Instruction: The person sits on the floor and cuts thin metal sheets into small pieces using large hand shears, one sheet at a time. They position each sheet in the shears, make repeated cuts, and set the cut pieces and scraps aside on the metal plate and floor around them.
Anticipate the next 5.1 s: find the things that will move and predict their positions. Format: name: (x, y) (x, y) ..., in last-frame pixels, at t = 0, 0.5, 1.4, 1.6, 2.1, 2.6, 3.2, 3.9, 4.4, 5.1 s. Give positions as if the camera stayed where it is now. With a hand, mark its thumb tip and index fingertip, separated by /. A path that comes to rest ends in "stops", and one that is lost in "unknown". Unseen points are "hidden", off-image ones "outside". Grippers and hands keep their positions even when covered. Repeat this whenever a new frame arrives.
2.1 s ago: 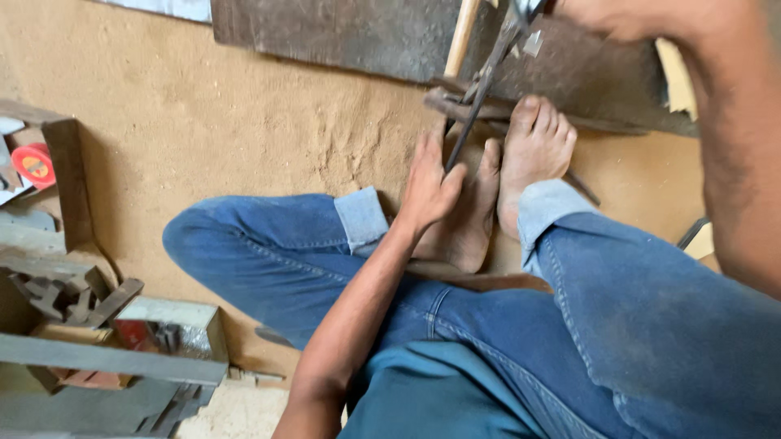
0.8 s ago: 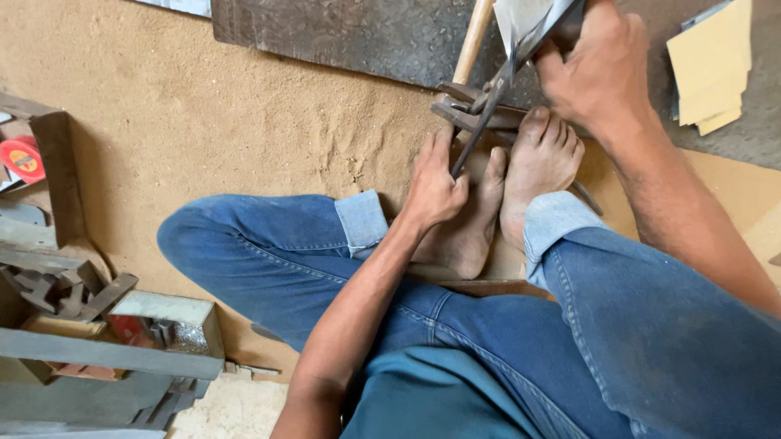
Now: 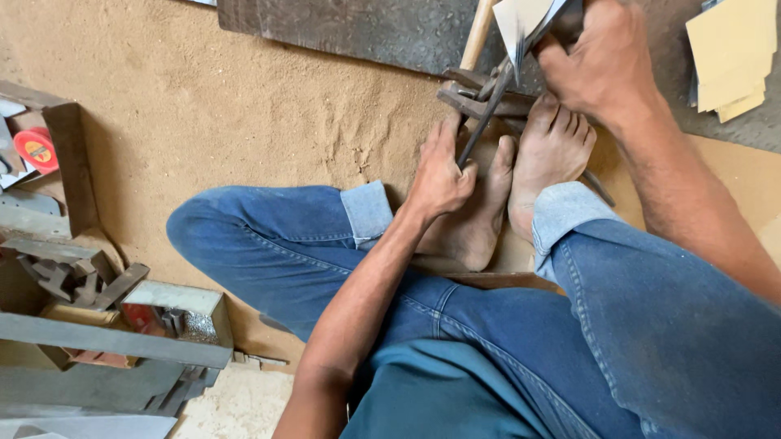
large hand shears: (503, 79) (505, 75) (508, 75) (515, 55) (535, 8) stops
stack of tapered gray metal sheets: (552, 19) (561, 12) (586, 17) outside (605, 75) (558, 118) (546, 121) (541, 120) (553, 129) (698, 76)
bunch of curled metal offcuts: hidden hidden hidden hidden (297, 81) (248, 108) (275, 50) (279, 8) outside outside
left hand: (470, 165)/(453, 106) (469, 162)/(454, 109) (471, 171)/(451, 114) (464, 146)/(457, 112) (580, 133)/(577, 55) (271, 109)/(228, 85) (300, 41)/(291, 36) (329, 19)/outside outside (572, 121)/(589, 84)
right hand: (548, 37)/(564, 26) (549, 39)/(563, 38) (588, 45)/(628, 49) (609, 10)/outside (603, 72)/(593, 97) (530, 107)/(533, 95) (524, 108)/(531, 98) (518, 110)/(523, 97) (536, 111)/(540, 101) (671, 75)/(740, 55)

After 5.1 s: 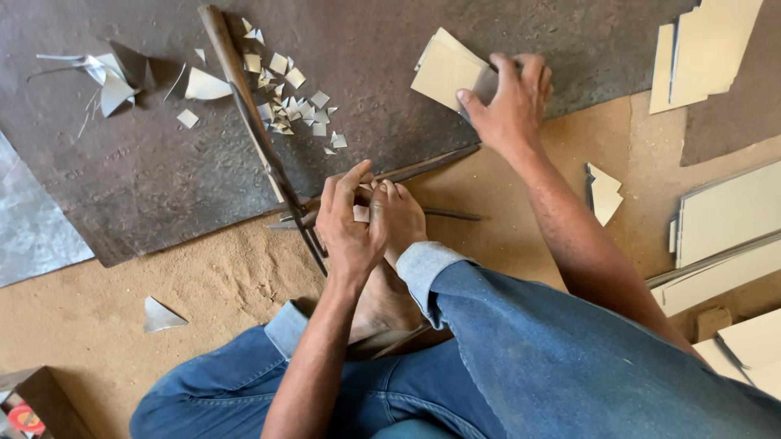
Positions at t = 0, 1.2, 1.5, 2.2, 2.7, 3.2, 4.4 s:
stack of tapered gray metal sheets: (481, 88) (417, 101) stops
stack of square metal sheets: (444, 73) (391, 117) (383, 118) (380, 160) (332, 155) (332, 159) (312, 157)
left hand: (376, 187)/(363, 161) (365, 128)/(363, 107) (357, 132)/(363, 109) (358, 170)/(358, 164) (324, 169)/(329, 161) (331, 199)/(315, 176) (307, 195)/(291, 180)
right hand: (464, 97)/(496, 60) (416, 126)/(419, 113) (420, 132)/(414, 118) (427, 148)/(411, 100) (361, 158)/(352, 134) (360, 155)/(353, 159) (334, 156)/(341, 151)

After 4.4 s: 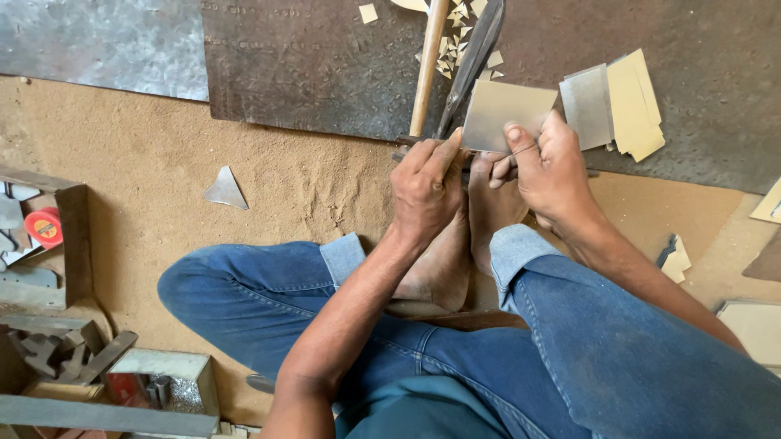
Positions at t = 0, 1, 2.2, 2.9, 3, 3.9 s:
large hand shears: (458, 94) (461, 104) (463, 106) (465, 103) (466, 103) (471, 110)
stack of square metal sheets: (508, 117) (501, 31) (515, 32) (509, 45) (510, 44) (522, 53)
left hand: (462, 150)/(460, 128) (435, 205)/(416, 175) (432, 195)/(421, 180) (430, 209)/(416, 169) (429, 208)/(421, 177) (428, 201)/(427, 178)
right hand: (509, 126)/(507, 125) (523, 13)/(530, 39) (499, 64)/(523, 30) (488, 75)/(505, 41) (497, 70)/(514, 30) (492, 77)/(549, 16)

